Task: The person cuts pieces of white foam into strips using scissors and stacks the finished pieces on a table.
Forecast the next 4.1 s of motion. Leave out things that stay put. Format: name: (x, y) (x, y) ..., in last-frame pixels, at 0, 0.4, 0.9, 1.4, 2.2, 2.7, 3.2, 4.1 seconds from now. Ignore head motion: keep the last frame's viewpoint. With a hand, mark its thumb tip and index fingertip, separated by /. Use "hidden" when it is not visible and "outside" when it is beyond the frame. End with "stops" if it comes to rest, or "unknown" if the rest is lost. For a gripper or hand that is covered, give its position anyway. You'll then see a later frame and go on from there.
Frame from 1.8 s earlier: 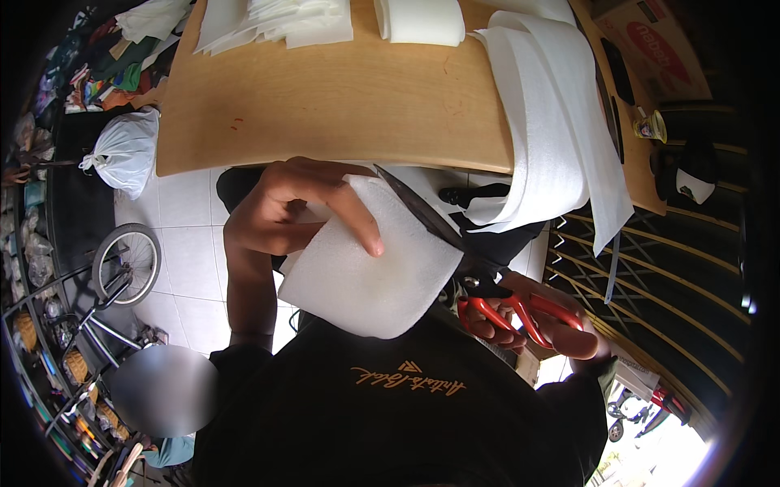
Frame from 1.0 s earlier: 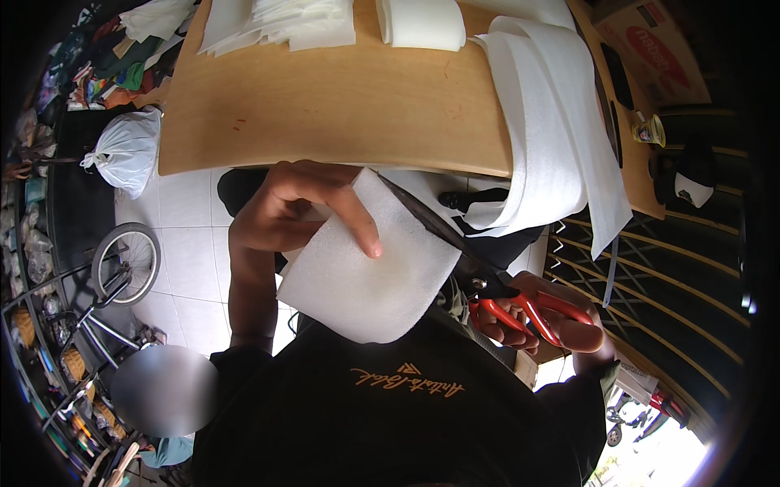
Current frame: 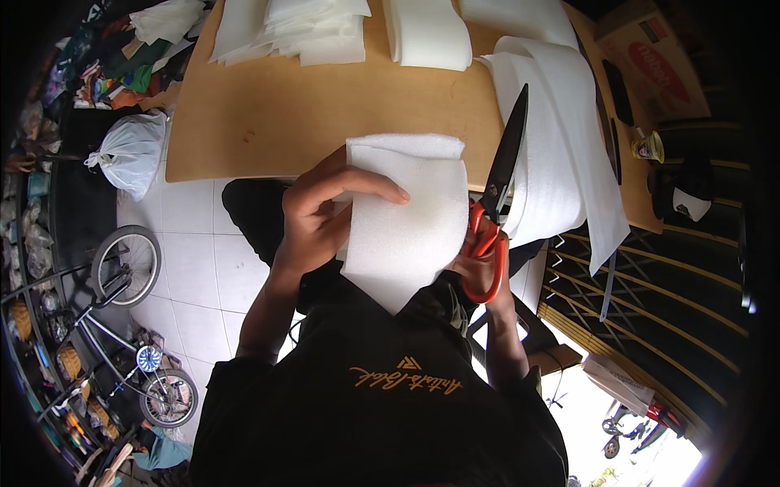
red-handled scissors: (490, 205) (500, 206) (531, 205) (528, 198) (520, 197) (511, 192) (484, 158) (455, 189)
long folded white foam strip: (408, 219) (416, 222) (458, 204) (453, 204) (443, 207) (435, 205) (404, 173) (394, 173)
short white foam piece: hidden hidden (307, 164) outside outside (244, 5) stops
left hand: (375, 201)/(397, 199) (388, 209)/(400, 203) (238, 124)/(251, 97) (228, 34)/(224, 32) (244, 45)/(233, 35) (239, 45)/(226, 39) (392, 176)/(387, 140) (416, 194)/(391, 138)
right hand: (435, 261)/(446, 220) (433, 241)/(440, 212) (462, 222)/(477, 199) (460, 215)/(476, 191) (448, 221)/(467, 195) (442, 218)/(460, 192) (403, 200)/(422, 166) (380, 240)/(422, 220)

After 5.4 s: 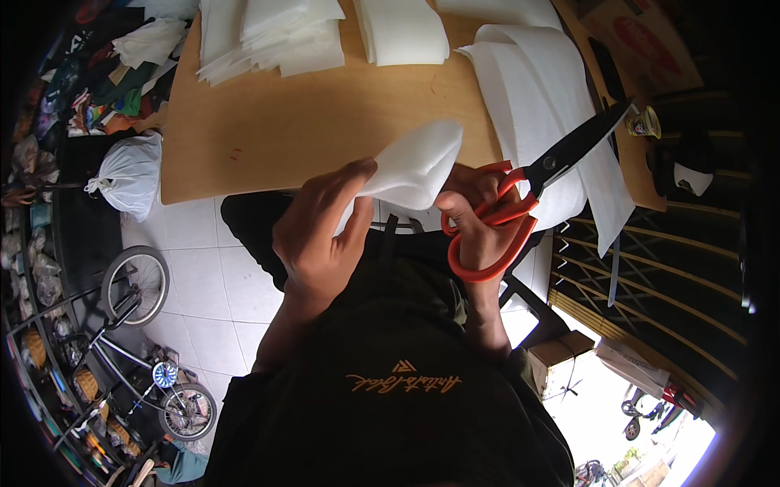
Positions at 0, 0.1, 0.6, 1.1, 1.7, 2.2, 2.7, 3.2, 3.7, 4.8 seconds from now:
red-handled scissors: (536, 175) (513, 182) (500, 223) (499, 303) (509, 303) (499, 293) (494, 290) (488, 291) (489, 293) (480, 280)
long folded white foam strip: (412, 168) (397, 160) (383, 196) (344, 202) (345, 204) (356, 228) (362, 241) (362, 242) (362, 242) (379, 255)
left hand: (362, 186)/(363, 166) (346, 181)/(345, 157) (346, 184)/(310, 137) (310, 183)/(280, 106) (314, 187)/(292, 113) (331, 206)/(322, 135) (341, 221)/(339, 156) (340, 221)/(336, 153) (342, 224)/(341, 152) (367, 238)/(377, 167)
right hand: (441, 190)/(468, 179) (476, 196)/(472, 201) (519, 300)/(468, 243) (542, 330)/(471, 340) (517, 308)/(482, 343) (519, 293)/(476, 330) (515, 288)/(476, 328) (513, 333)/(508, 341) (535, 314)/(509, 340) (557, 332)/(469, 314)

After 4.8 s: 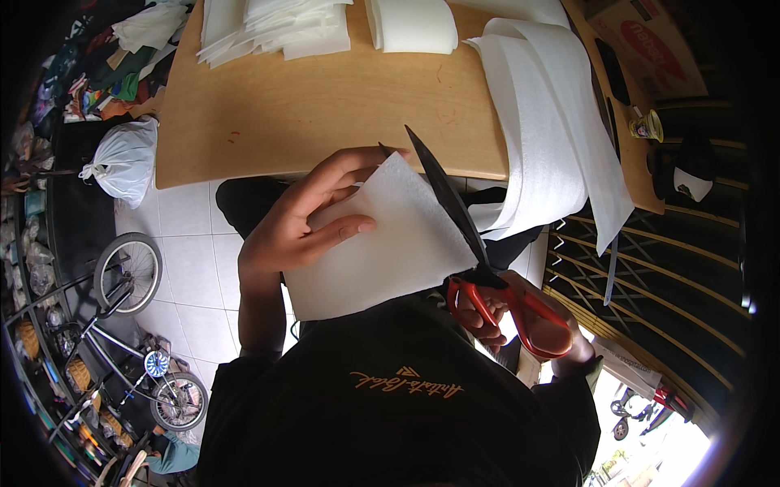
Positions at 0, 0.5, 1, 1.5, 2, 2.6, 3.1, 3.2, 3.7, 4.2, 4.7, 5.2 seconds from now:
red-handled scissors: (484, 273) (481, 268) (525, 216) (539, 237) (491, 230) (548, 229) (569, 216) (569, 208) (573, 184) (576, 191) (548, 170) (540, 182)
long folded white foam strip: (380, 243) (378, 248) (335, 167) (307, 175) (333, 167) (352, 185) (364, 203) (371, 196) (395, 182) (404, 132) (358, 187) (397, 209)
left hand: (369, 225)/(381, 152) (366, 225)/(383, 170) (312, 146)/(308, 116) (289, 148)/(287, 111) (286, 146)/(295, 125) (270, 196)/(265, 173) (250, 226)/(210, 171) (256, 221)/(222, 163) (307, 208)/(255, 124) (435, 269)/(424, 219) (354, 226)/(329, 169) (342, 243)/(354, 232)
right hand: (562, 327)/(470, 307) (490, 323)/(502, 321) (489, 259)/(483, 251) (512, 260)/(485, 271) (424, 293)/(434, 232) (438, 223)/(459, 195) (460, 221)/(485, 194) (470, 216)/(489, 190) (503, 183)/(513, 161) (482, 177)/(496, 155) (462, 194)/(475, 165) (467, 224)/(470, 171)

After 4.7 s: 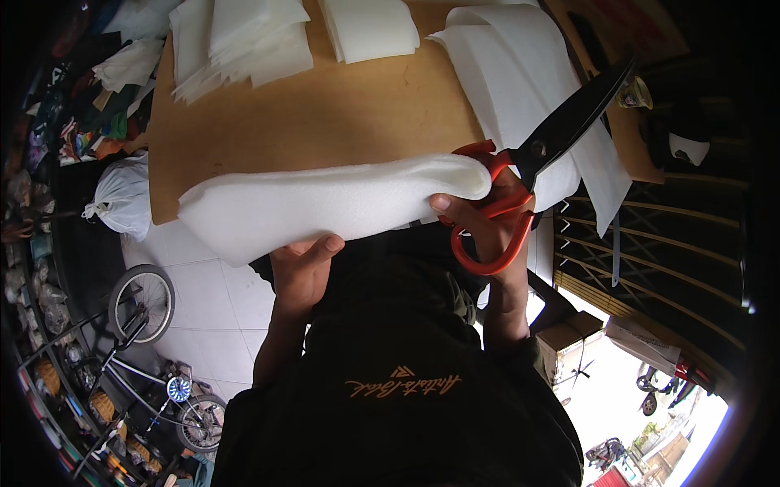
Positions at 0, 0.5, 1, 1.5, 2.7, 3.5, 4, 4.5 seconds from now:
red-handled scissors: (526, 159) (519, 174) (554, 191) (557, 196) (514, 197) (503, 288) (471, 306) (482, 303)
long folded white foam strip: (335, 205) (373, 222) (384, 217) (405, 220) (398, 232) (312, 236) (305, 235) (302, 237)
left hand: (337, 242)/(307, 189) (322, 262)/(334, 249) (350, 283)/(347, 248) (301, 215)/(311, 194) (404, 245)/(386, 200) (281, 190)/(301, 168) (281, 197)/(289, 170) (288, 211)/(280, 160)
right hand: (438, 197)/(450, 165) (444, 228)/(447, 172) (452, 225)/(470, 174) (453, 213)/(474, 182) (418, 241)/(436, 209) (534, 344)/(461, 304) (505, 368)/(468, 341) (520, 305)/(482, 337)

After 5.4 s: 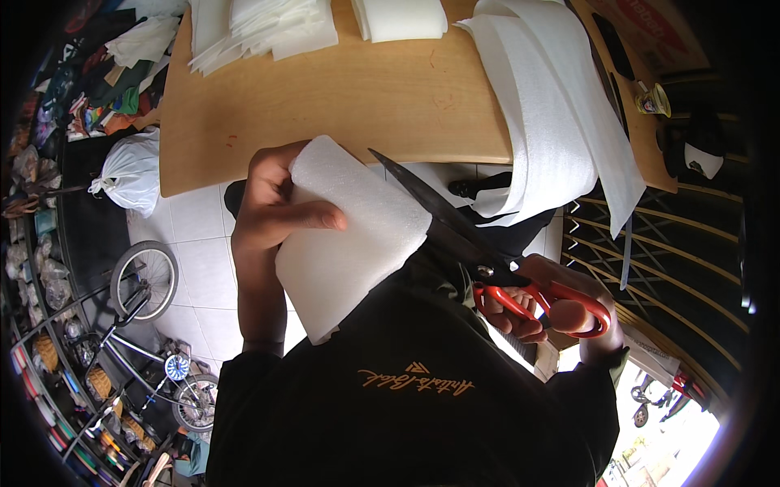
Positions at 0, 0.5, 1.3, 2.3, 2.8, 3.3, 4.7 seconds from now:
red-handled scissors: (495, 273) (493, 276) (500, 281) (483, 266) (476, 237) (420, 103) (412, 86)
long folded white foam strip: (351, 234) (343, 234) (346, 240) (365, 254) (364, 263) (328, 223) (392, 166)
left hand: (336, 231)/(342, 164) (334, 235)/(334, 159) (348, 241)/(349, 147) (386, 257)/(393, 172) (403, 249)/(415, 189) (344, 177)/(330, 138) (359, 126)/(356, 93)
right hand: (547, 290)/(515, 321) (511, 325)/(526, 332) (537, 344)/(515, 328) (500, 314)/(492, 314) (472, 295)/(508, 285) (444, 135)/(461, 120) (409, 145)/(432, 126)

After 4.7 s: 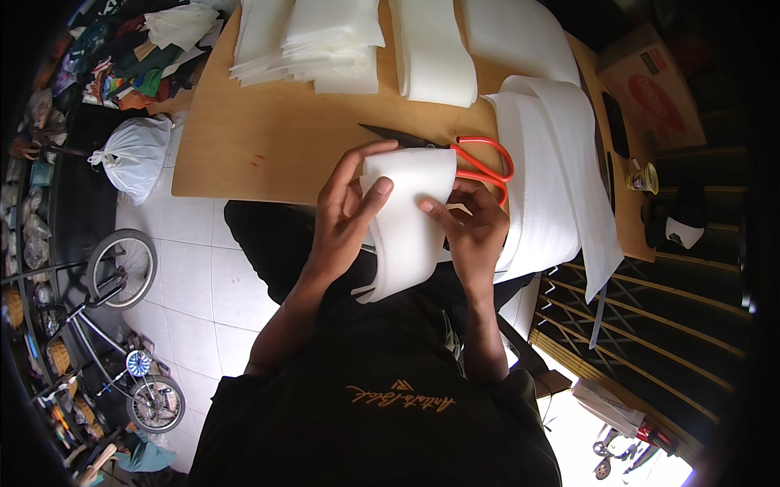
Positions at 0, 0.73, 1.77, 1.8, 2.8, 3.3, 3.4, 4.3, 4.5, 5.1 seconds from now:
long folded white foam strip: (406, 219) (422, 214) (343, 216) (338, 214) (285, 213) (341, 175) (349, 176) (515, 264) (471, 239) (406, 216)
short white foam piece: hidden hidden (473, 180) (465, 167) (246, 34) (250, 17) (250, 17) (250, 17) (250, 17) hidden
short white foam piece: hidden hidden hidden hidden hidden hidden hidden (242, 116) (224, 64) (287, 19)
left hand: (388, 179)/(388, 146) (397, 208)/(397, 185) (308, 194)/(313, 170) (303, 199)/(308, 174) (257, 192)/(248, 172) (303, 160)/(311, 149) (297, 156)/(315, 149) (196, 93)/(199, 86) (198, 31)/(196, 29) (272, 3)/outside
right hand: (423, 202)/(444, 187) (449, 203)/(466, 192) (518, 138)/(497, 129) (501, 121)/(479, 112) (247, 7)/(258, 1) (366, 149)/(384, 133) (376, 150)/(392, 138) (547, 179)/(531, 166) (490, 164)/(480, 155) (424, 160)/(420, 155)

